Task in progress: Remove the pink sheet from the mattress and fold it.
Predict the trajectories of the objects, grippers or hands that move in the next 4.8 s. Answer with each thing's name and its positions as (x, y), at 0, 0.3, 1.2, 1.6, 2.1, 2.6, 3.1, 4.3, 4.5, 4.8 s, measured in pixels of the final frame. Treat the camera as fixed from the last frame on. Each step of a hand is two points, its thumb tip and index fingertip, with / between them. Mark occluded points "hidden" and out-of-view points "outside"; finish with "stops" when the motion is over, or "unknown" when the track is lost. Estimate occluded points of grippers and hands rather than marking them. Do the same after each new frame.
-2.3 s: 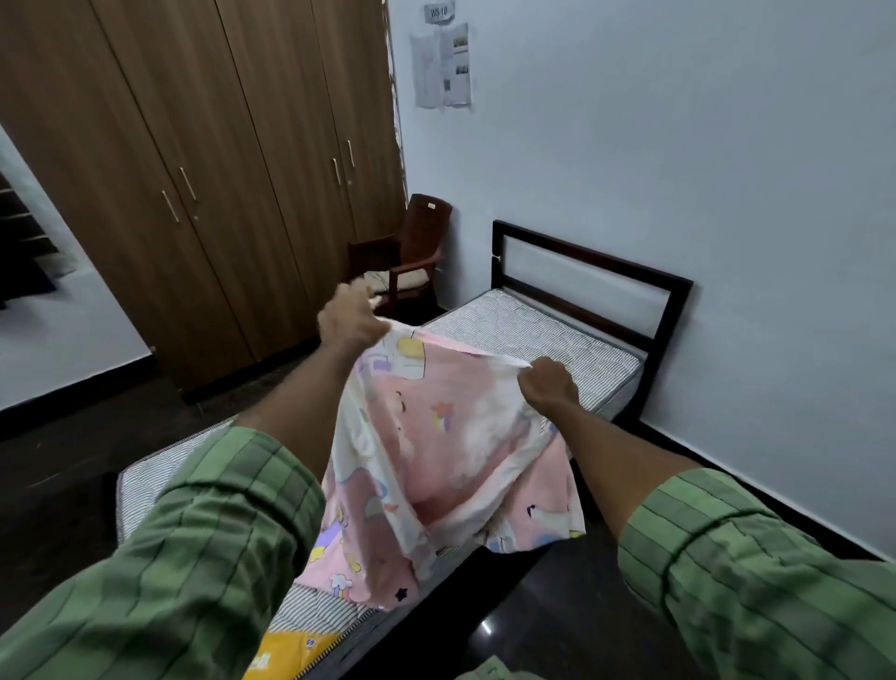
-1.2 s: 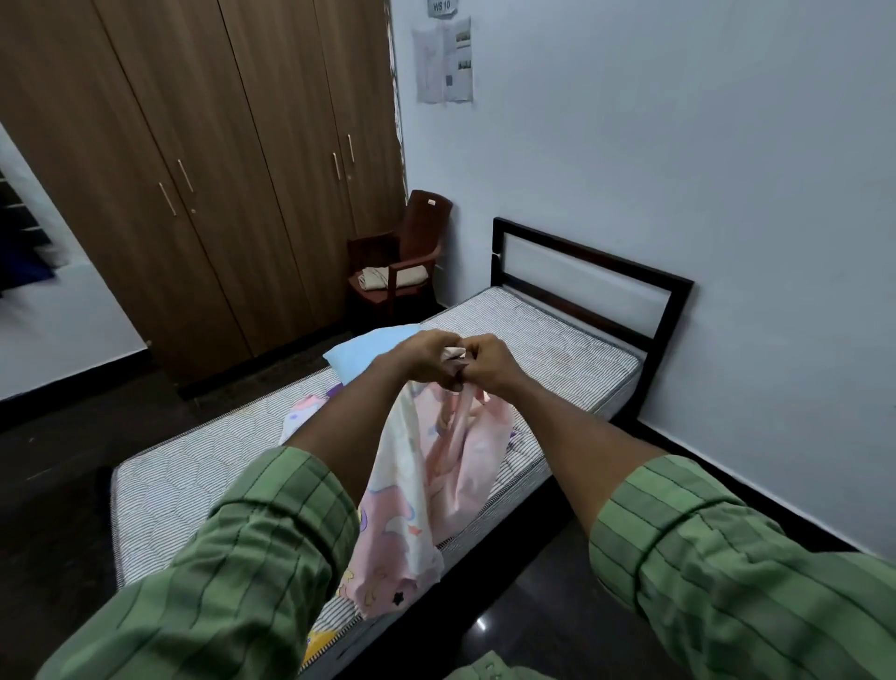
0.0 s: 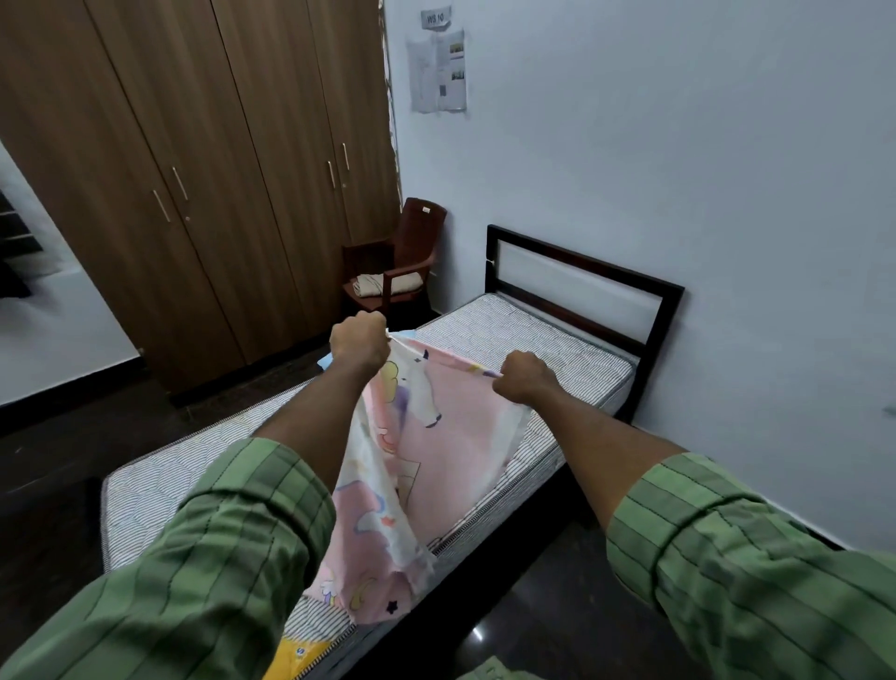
pink unicorn-print sheet: (413, 470) (409, 476) (401, 503) (395, 506) (383, 524) (374, 549) (378, 544) (356, 547) (366, 559) (353, 552)
left hand: (377, 339)/(375, 339) (424, 356)/(408, 335) (438, 370)/(443, 344) (438, 408)/(433, 380) (395, 419)/(406, 421) (390, 451)/(390, 442) (403, 447)/(398, 440) (337, 470)/(336, 465) (397, 495)/(390, 477) (308, 498)/(306, 494)
right hand: (498, 384)/(509, 382) (478, 376)/(479, 380) (466, 384)/(452, 380) (448, 393)/(437, 387) (418, 436)/(423, 444) (404, 454)/(420, 463) (410, 446)/(406, 452) (402, 497)/(423, 494) (396, 499)/(393, 489) (414, 523)/(454, 500)

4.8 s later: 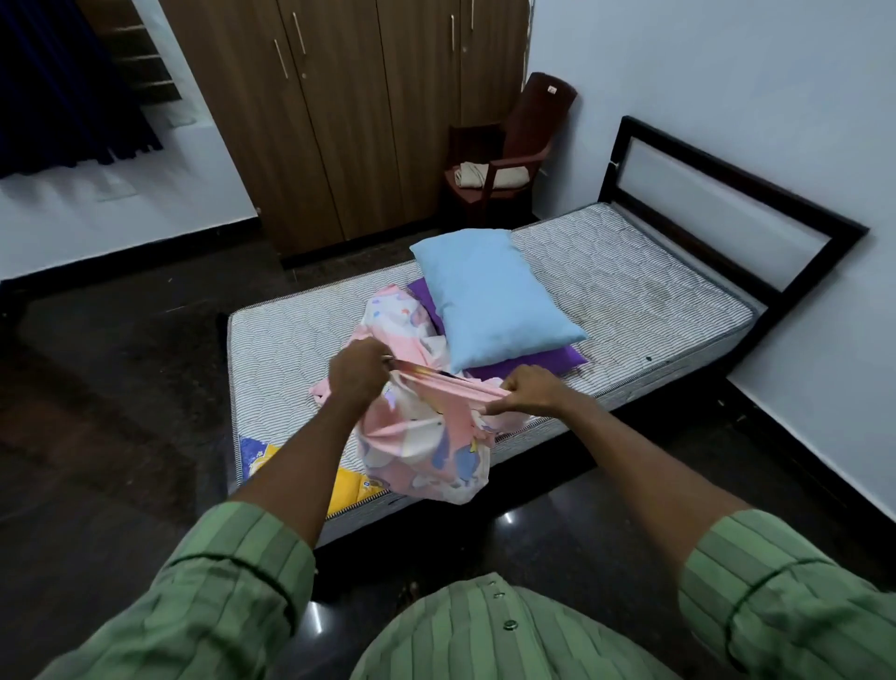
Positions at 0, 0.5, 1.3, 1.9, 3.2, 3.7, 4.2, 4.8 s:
pink unicorn-print sheet: (423, 421) (430, 436) (433, 439) (449, 424) (473, 418) (476, 419) (488, 405) (486, 407)
left hand: (390, 366)/(388, 362) (466, 402)/(463, 383) (452, 388)/(453, 386) (457, 359)/(464, 353) (503, 355)/(488, 353) (511, 372)/(511, 360) (482, 339)/(473, 347) (536, 311)/(527, 313)
right hand: (482, 411)/(523, 401) (470, 406)/(478, 393) (500, 392)/(498, 383) (525, 384)/(522, 389) (535, 339)/(535, 342) (525, 364)/(530, 351) (589, 300)/(595, 286) (558, 331)/(563, 332)

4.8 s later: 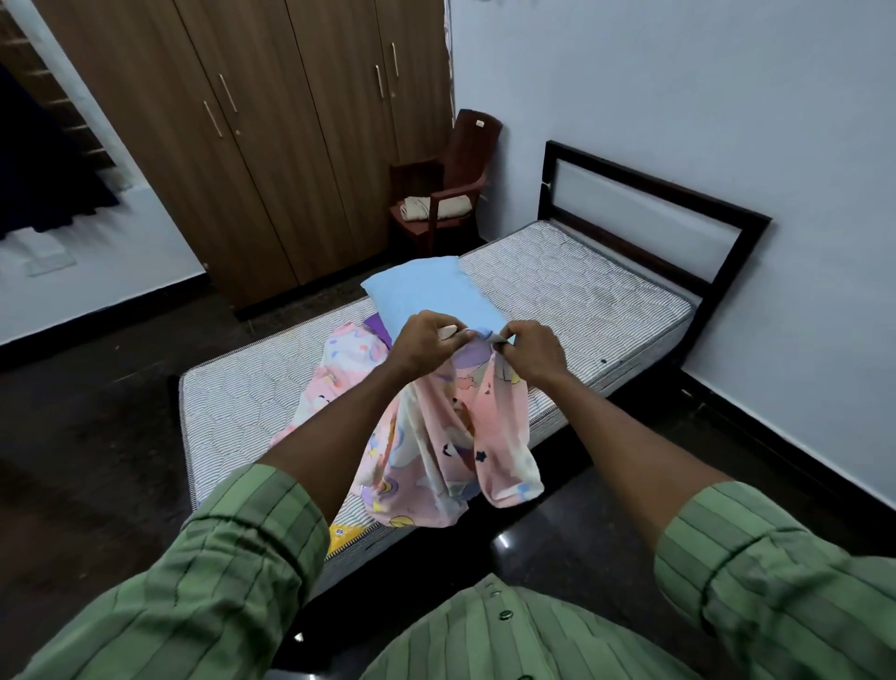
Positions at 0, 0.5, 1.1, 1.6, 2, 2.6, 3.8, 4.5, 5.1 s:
pink unicorn-print sheet: (437, 432) (429, 430) (426, 427) (448, 444) (447, 463) (448, 455) (432, 465) (435, 460) (439, 451)
left hand: (471, 331)/(464, 334) (462, 316)/(460, 325) (458, 311)/(457, 320) (407, 372)/(396, 369) (464, 390)/(454, 384) (478, 385)/(474, 372) (440, 416)/(456, 411) (449, 403)/(472, 400) (465, 387)/(474, 381)
right hand: (497, 347)/(502, 347) (491, 381)/(507, 378) (499, 379)/(503, 383) (619, 343)/(593, 328) (528, 371)/(505, 363) (511, 378)/(493, 377) (480, 388)/(486, 389) (482, 387)/(481, 368) (478, 388)/(486, 386)

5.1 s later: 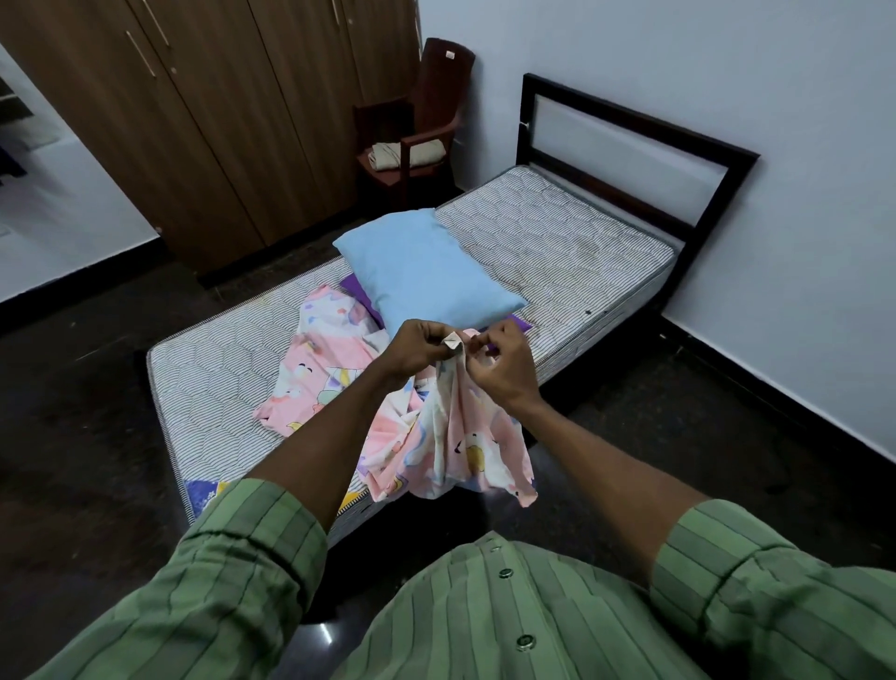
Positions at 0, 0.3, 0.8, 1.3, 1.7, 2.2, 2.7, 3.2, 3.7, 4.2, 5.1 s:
pink unicorn-print sheet: (431, 421) (430, 419) (433, 413) (445, 409) (462, 397) (463, 390) (466, 390) (511, 338) (548, 352) (657, 372) (853, 416)
left hand: (455, 353)/(464, 346) (458, 352)/(471, 344) (445, 336)/(457, 331) (456, 320)/(475, 314) (470, 304)/(488, 292) (463, 278)/(477, 268) (443, 289)/(455, 280) (502, 209)/(520, 192) (529, 233)/(555, 212) (654, 215)/(673, 199) (822, 186)/(841, 173)
right hand: (470, 353)/(477, 351) (474, 354)/(484, 353) (488, 354)/(508, 362) (542, 400)/(552, 393) (569, 426)/(588, 436) (558, 412)/(547, 440) (620, 373)/(625, 374) (687, 316)/(696, 328) (781, 280)/(767, 276) outside outside

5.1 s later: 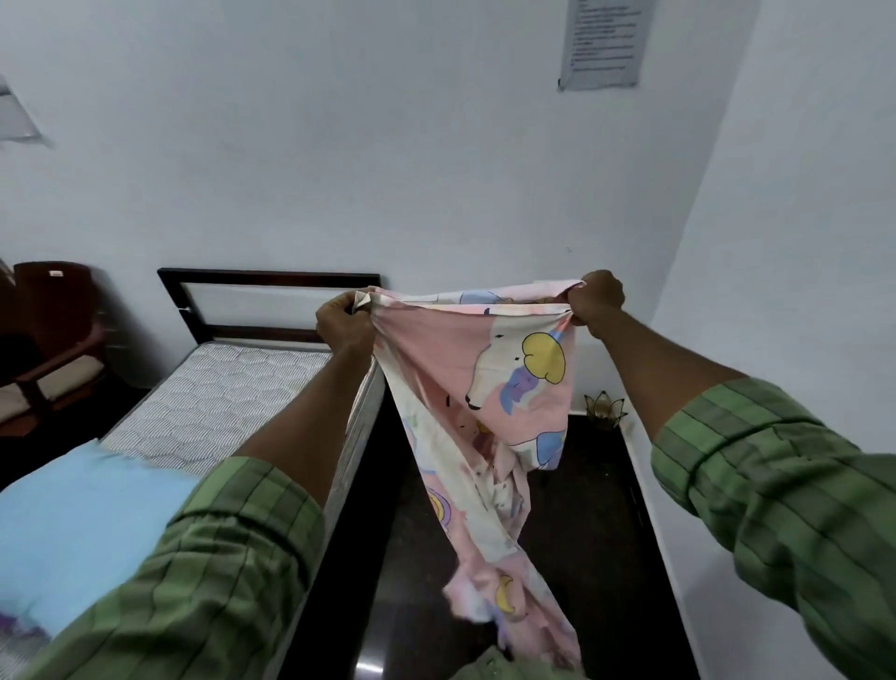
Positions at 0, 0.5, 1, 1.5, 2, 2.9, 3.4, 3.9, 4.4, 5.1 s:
pink unicorn-print sheet: (483, 442) (454, 472) (427, 467) (413, 459) (417, 465) (415, 466) (415, 475) (416, 463) (407, 373) (400, 292)
left hand: (367, 310)/(371, 299) (326, 316)/(328, 306) (320, 320)/(325, 306) (306, 307)/(310, 296) (304, 309)/(304, 298) (300, 292)/(300, 284) (289, 312)/(288, 300) (300, 293)/(310, 280) (273, 182)/(288, 147) (175, 48)/outside
right hand: (572, 298)/(573, 303) (521, 319)/(537, 320) (543, 309)/(544, 309) (541, 331)/(552, 334) (543, 305)/(548, 305) (510, 267)/(512, 271) (529, 269)/(524, 275) (540, 261)/(535, 260) (568, 184)/(567, 181) outside

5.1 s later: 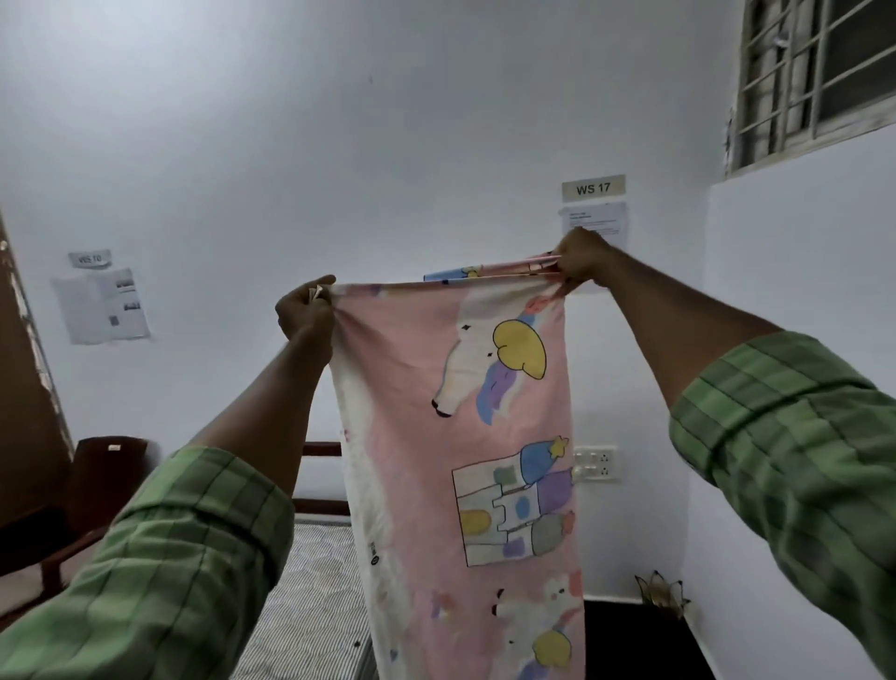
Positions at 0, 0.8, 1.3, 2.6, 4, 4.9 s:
pink unicorn-print sheet: (465, 470) (462, 482) (453, 480) (495, 487) (362, 546) outside
left hand: (324, 308)/(336, 283) (336, 314)/(350, 297) (338, 316)/(352, 294) (345, 320)/(359, 304) (159, 356)/(177, 342) outside
right hand: (555, 270)/(556, 268) (562, 298)/(573, 289) (580, 313)/(586, 314) (557, 299)/(553, 291) (386, 339)/(394, 342) (264, 398)/(263, 395)

